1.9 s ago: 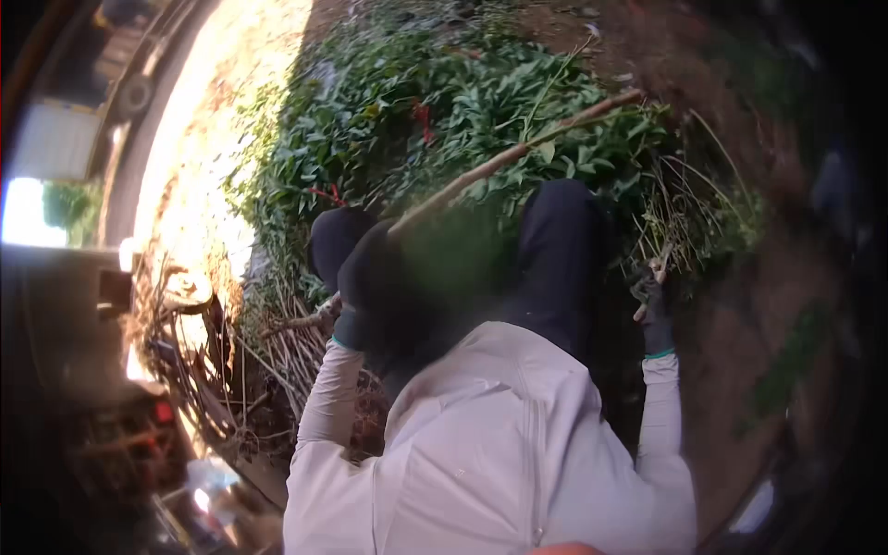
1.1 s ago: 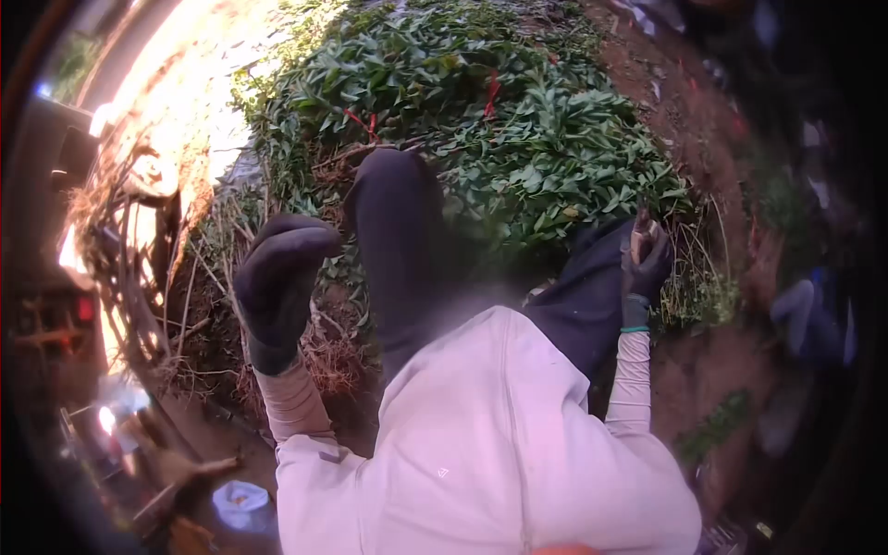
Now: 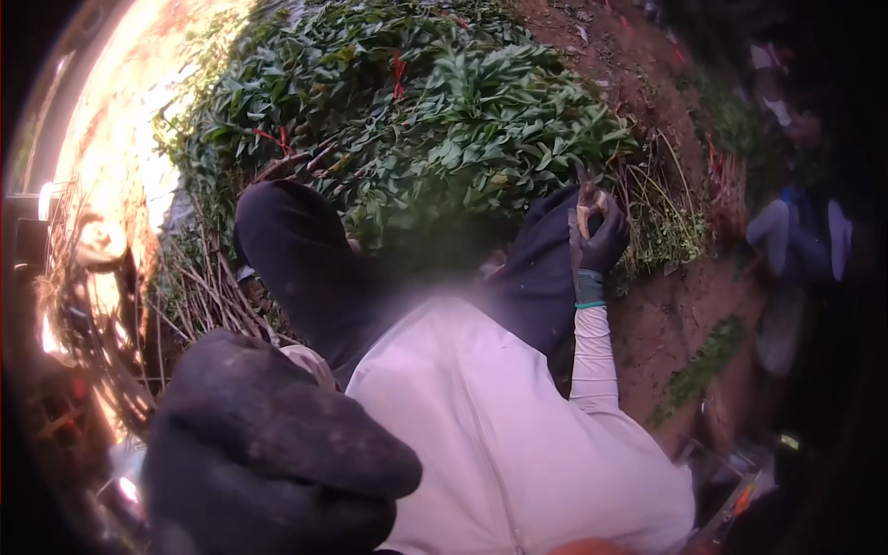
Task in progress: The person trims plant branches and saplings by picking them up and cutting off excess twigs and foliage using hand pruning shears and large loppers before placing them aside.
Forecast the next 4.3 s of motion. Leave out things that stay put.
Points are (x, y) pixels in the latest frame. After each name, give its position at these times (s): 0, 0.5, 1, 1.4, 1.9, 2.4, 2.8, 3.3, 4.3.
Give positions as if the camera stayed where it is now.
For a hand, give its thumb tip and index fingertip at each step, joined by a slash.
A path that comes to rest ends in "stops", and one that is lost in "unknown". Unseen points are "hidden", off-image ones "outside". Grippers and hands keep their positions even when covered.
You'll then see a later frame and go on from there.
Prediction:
hand pruning shears: (587, 197) (586, 200) (488, 174) (469, 171) (467, 184) (451, 223) (472, 244) (525, 215) (497, 152)
leafy green shoot: hidden hidden hidden hidden (457, 47) (430, 71) (462, 96) (509, 130) hidden
right hand: (575, 212)/(606, 197) (576, 207)/(598, 187) (475, 185)/(473, 174) (446, 186)/(460, 166) (444, 199)/(458, 178) (435, 233)/(443, 207) (466, 259)/(468, 246) (504, 220)/(494, 223) (532, 191)/(532, 183)

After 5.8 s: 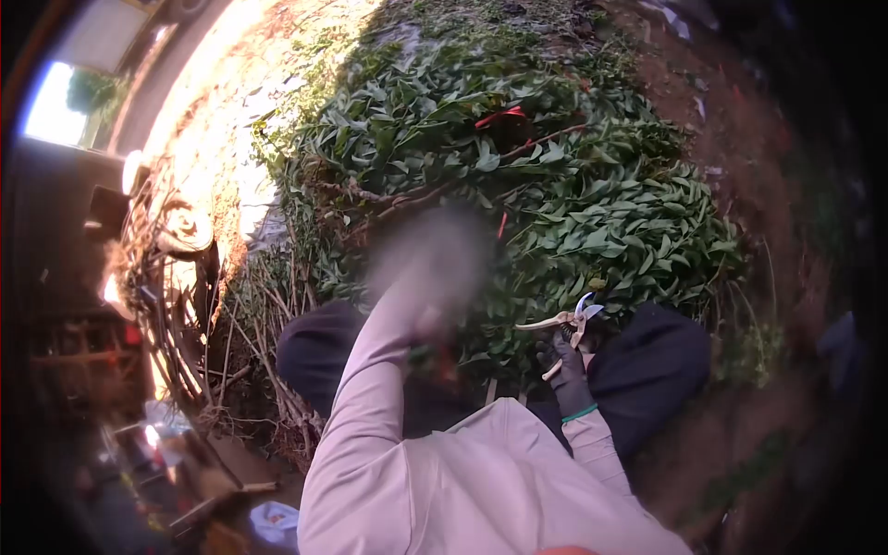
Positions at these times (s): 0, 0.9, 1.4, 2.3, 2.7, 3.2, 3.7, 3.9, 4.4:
hand pruning shears: (573, 322) (559, 370) (550, 461) (624, 327) (601, 341) (609, 355) (612, 356) (604, 355) (627, 348)
straight reddish-brown rooted sapling: (416, 201) (443, 141) (440, 302) (399, 426) (429, 384) (455, 341) (462, 371) (460, 362) (356, 319)
left hand: (471, 216)/(467, 203) (422, 165)/(424, 148) (361, 375)/(367, 370) (494, 395)/(485, 381) (482, 381)/(486, 372) (489, 339)/(487, 333) (510, 372)/(494, 364) (504, 359)/(488, 354) (415, 320)/(394, 313)
right hand: (557, 334)/(554, 327) (568, 393)/(555, 371) (548, 493)/(530, 465) (602, 352)/(612, 313) (596, 352)/(600, 327) (595, 376)/(600, 348) (601, 373)/(618, 337) (594, 370)/(605, 346) (613, 364)/(615, 339)

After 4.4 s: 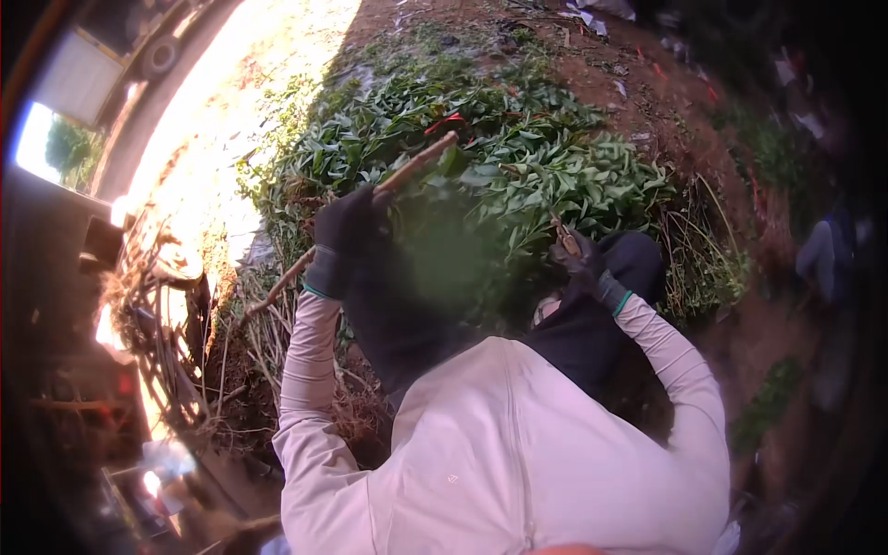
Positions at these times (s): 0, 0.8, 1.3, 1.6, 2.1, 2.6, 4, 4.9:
hand pruning shears: (565, 237) (606, 260) (558, 280) (584, 294) (623, 315) (582, 323) (609, 324) (631, 333)
straight reddish-brown rooted sapling: (347, 219) (568, 254) (545, 271) (567, 288) (600, 298) (575, 303) (595, 315) (622, 323)
left hand: (387, 196)/(373, 201) (517, 193)/(534, 193) (502, 189)/(510, 191) (490, 169)/(499, 169) (515, 213)/(535, 213) (565, 245)/(563, 236) (560, 233)/(560, 214) (603, 248)/(615, 255)
right hand: (557, 252)/(553, 235) (582, 293)/(584, 273) (549, 293)/(553, 283) (571, 316)/(571, 293) (601, 332)/(604, 324) (579, 329)/(582, 317) (593, 340)/(599, 319) (614, 345)/(620, 325)

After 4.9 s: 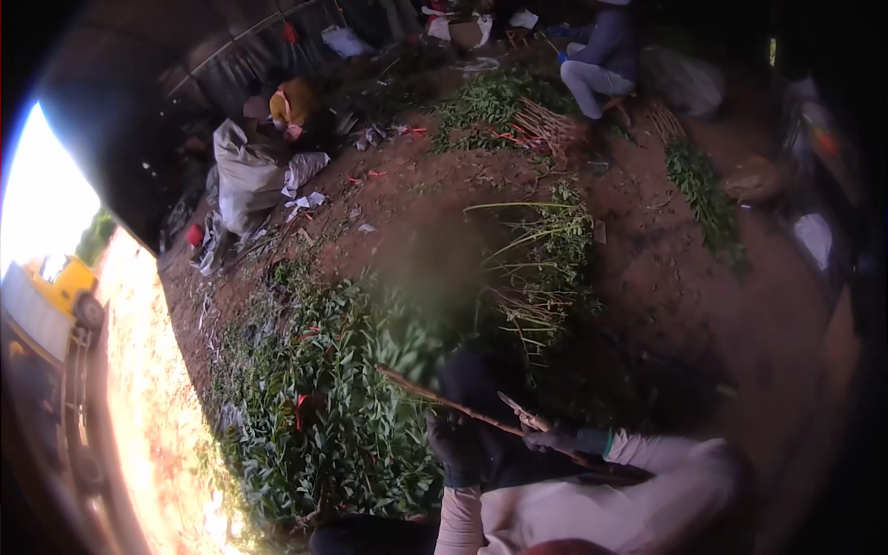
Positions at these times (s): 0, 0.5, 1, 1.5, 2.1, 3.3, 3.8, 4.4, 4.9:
hand pruning shears: (526, 416) (525, 410) (523, 409) (526, 408) (525, 408) (507, 424) (282, 458) (420, 445) (432, 476)
straight reddish-brown rooted sapling: (506, 427) (502, 420) (504, 422) (505, 422) (504, 423) (481, 440) (346, 501) outside hidden
forked leafy rooted sapling: hidden hidden hidden hidden hidden hidden (316, 500) (316, 500) (342, 472)
left hand: (430, 417)/(442, 409) (451, 415)/(464, 418) (446, 441)/(444, 438) (485, 429)/(468, 419) (490, 433)/(478, 422) (351, 422)/(361, 409) (352, 498)/(360, 499) outside (330, 483)/(322, 485)
right hand: (524, 440)/(513, 423) (523, 436)/(515, 422) (524, 433)/(519, 424) (525, 429)/(526, 423) (523, 434)/(524, 427) (509, 449)/(511, 441) (292, 470)/(295, 464) (418, 456)/(426, 455) (433, 492)/(437, 481)

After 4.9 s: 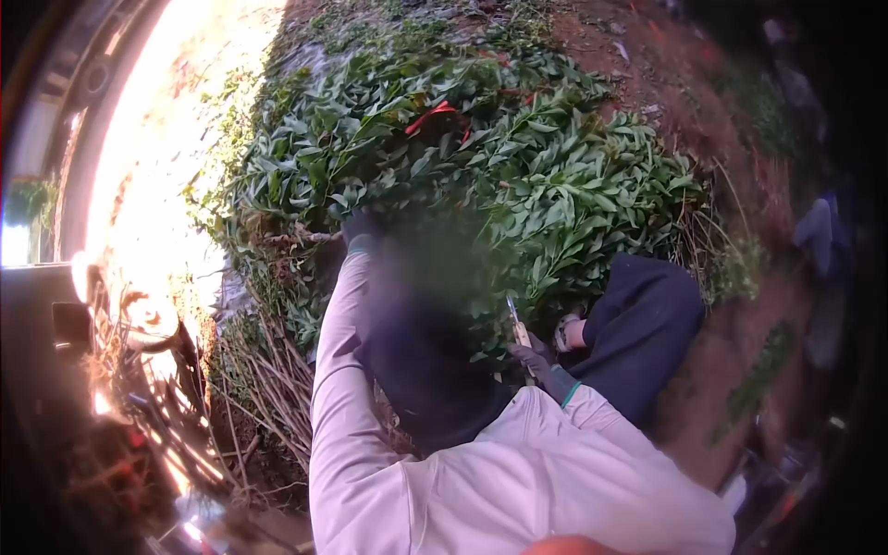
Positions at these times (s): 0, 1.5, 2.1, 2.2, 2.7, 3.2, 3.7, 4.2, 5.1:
hand pruning shears: (519, 327) (524, 333) (514, 333) (515, 333) (531, 330) (626, 262) (615, 279) (635, 302) (686, 285)
forked leafy rooted sapling: (409, 222) (451, 238) (449, 230) (441, 217) (461, 198) (491, 290) (453, 405) (517, 331) (585, 273)
left hand: (380, 221)/(367, 214) (415, 255)/(409, 247) (394, 246)/(387, 236) (384, 231)/(381, 223) (381, 243)/(374, 240) (409, 401)/(401, 374) (475, 393)/(466, 372) (566, 284)/(553, 277) (569, 273)/(575, 256)
right hand: (508, 347)/(511, 333) (516, 353)/(516, 337) (508, 351)/(509, 337) (509, 352)/(509, 338) (524, 349)/(522, 330) (597, 313)/(614, 264) (586, 321)/(599, 266) (620, 331)/(628, 288) (680, 298)/(682, 267)

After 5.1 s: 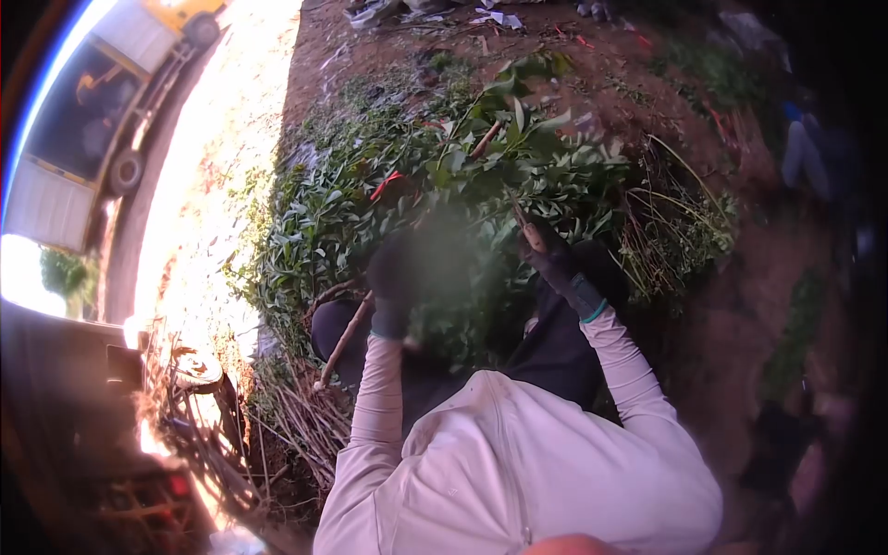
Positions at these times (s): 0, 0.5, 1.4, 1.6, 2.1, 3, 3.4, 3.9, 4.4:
hand pruning shears: (529, 230) (532, 231) (543, 220) (544, 230) (531, 193) (501, 339) (480, 347) (508, 340) (538, 330)
forked leafy rooted sapling: (409, 239) (413, 243) (427, 261) (404, 251) (366, 218) (473, 302) (450, 319) (480, 336) (503, 315)
left hand: (413, 245)/(412, 234) (415, 249)/(414, 239) (432, 257)/(429, 256) (411, 250)/(408, 247) (348, 237)/(346, 227) (450, 281)/(455, 265) (427, 290)/(429, 277) (382, 254)/(391, 247) (450, 271)/(442, 266)
right hand: (522, 242)/(520, 219) (527, 248)/(528, 228) (534, 229)/(538, 219) (536, 237)/(535, 225) (520, 216)/(519, 203) (496, 342)/(503, 329) (482, 357)/(489, 348) (494, 359)/(495, 349) (530, 334)/(532, 314)

